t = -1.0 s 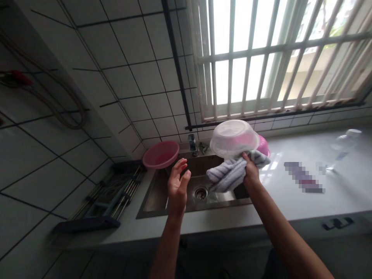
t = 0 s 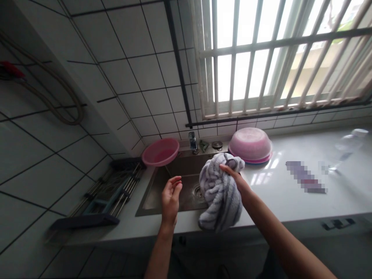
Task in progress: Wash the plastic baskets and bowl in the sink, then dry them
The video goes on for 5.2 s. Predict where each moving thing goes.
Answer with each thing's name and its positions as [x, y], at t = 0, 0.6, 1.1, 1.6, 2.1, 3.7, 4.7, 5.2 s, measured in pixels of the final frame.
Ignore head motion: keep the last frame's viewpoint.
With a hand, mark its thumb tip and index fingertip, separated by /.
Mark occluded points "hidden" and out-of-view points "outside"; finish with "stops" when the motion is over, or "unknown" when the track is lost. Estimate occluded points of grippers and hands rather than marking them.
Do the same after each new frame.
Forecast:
gray striped white towel: [221, 191] [218, 177] [220, 166] [206, 165] [201, 162] [196, 181] [235, 166] [215, 141]
light pink plastic basket: [160, 152] [161, 153] [170, 161] [197, 183] [216, 169] [204, 164] [195, 181] [203, 175]
left hand: [180, 182]/[179, 178] [161, 160]/[162, 165] unknown
right hand: [221, 167]/[217, 168] [219, 160]/[218, 163] [232, 153]/[229, 156] [197, 163]/[198, 157] [203, 166]/[198, 166] [198, 194]/[195, 185] [229, 158]/[228, 157] [213, 152]/[210, 150]

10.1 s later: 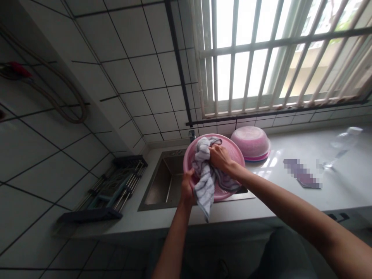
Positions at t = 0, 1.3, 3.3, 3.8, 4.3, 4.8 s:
gray striped white towel: [207, 172] [205, 173] hidden [238, 174] [240, 149] [241, 129]
light pink plastic basket: [214, 167] [216, 185] [178, 168] [191, 151] [220, 146] [247, 140]
left hand: [194, 167]/[196, 165] [203, 169]/[201, 159] [172, 169]/[168, 166] [193, 169]/[185, 163] [197, 186]/[196, 183] [201, 188]/[199, 183]
right hand: [210, 152]/[207, 154] [216, 152]/[217, 157] unknown

